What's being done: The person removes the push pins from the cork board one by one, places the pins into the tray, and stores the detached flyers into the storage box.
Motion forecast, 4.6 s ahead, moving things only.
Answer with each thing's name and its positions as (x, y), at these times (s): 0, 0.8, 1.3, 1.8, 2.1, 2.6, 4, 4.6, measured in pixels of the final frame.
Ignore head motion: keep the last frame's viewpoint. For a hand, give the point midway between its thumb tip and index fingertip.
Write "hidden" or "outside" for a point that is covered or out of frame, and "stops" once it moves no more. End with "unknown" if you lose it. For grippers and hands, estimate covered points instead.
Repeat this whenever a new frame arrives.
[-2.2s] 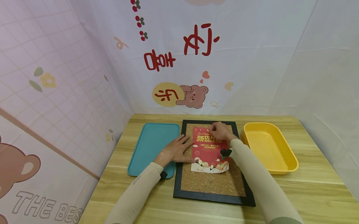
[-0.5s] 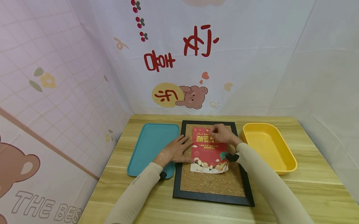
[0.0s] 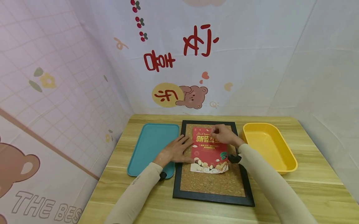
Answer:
right hand: (212, 136) (214, 137) (217, 137) (220, 138) (222, 138) (226, 137) (238, 137) (242, 137)

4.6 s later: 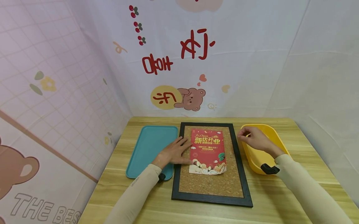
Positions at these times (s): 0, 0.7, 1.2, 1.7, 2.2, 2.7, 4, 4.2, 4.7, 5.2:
right hand: (240, 138) (244, 138) (248, 137) (252, 137) (254, 136) (254, 136) (252, 138) stops

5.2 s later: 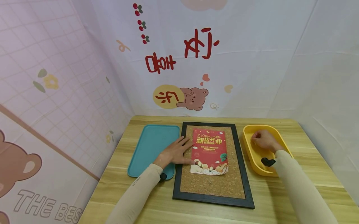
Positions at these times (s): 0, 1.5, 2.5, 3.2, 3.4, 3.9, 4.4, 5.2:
right hand: (254, 141) (255, 139) (258, 136) (260, 132) (258, 131) (248, 130) (239, 134) (230, 139)

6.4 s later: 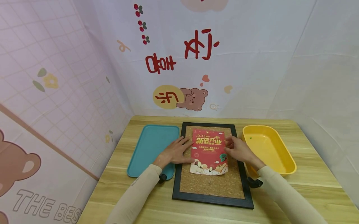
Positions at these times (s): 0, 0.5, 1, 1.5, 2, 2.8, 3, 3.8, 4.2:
red printed flyer: (209, 151) (209, 151) (209, 151) (209, 151) (209, 152) (207, 150) (205, 149) (199, 146) (192, 145)
left hand: (194, 151) (196, 145) (196, 142) (195, 143) (195, 145) (194, 142) (192, 140) (185, 140) (178, 140)
right hand: (225, 145) (226, 146) (226, 147) (226, 147) (224, 147) (223, 147) (222, 146) (216, 144) (209, 143)

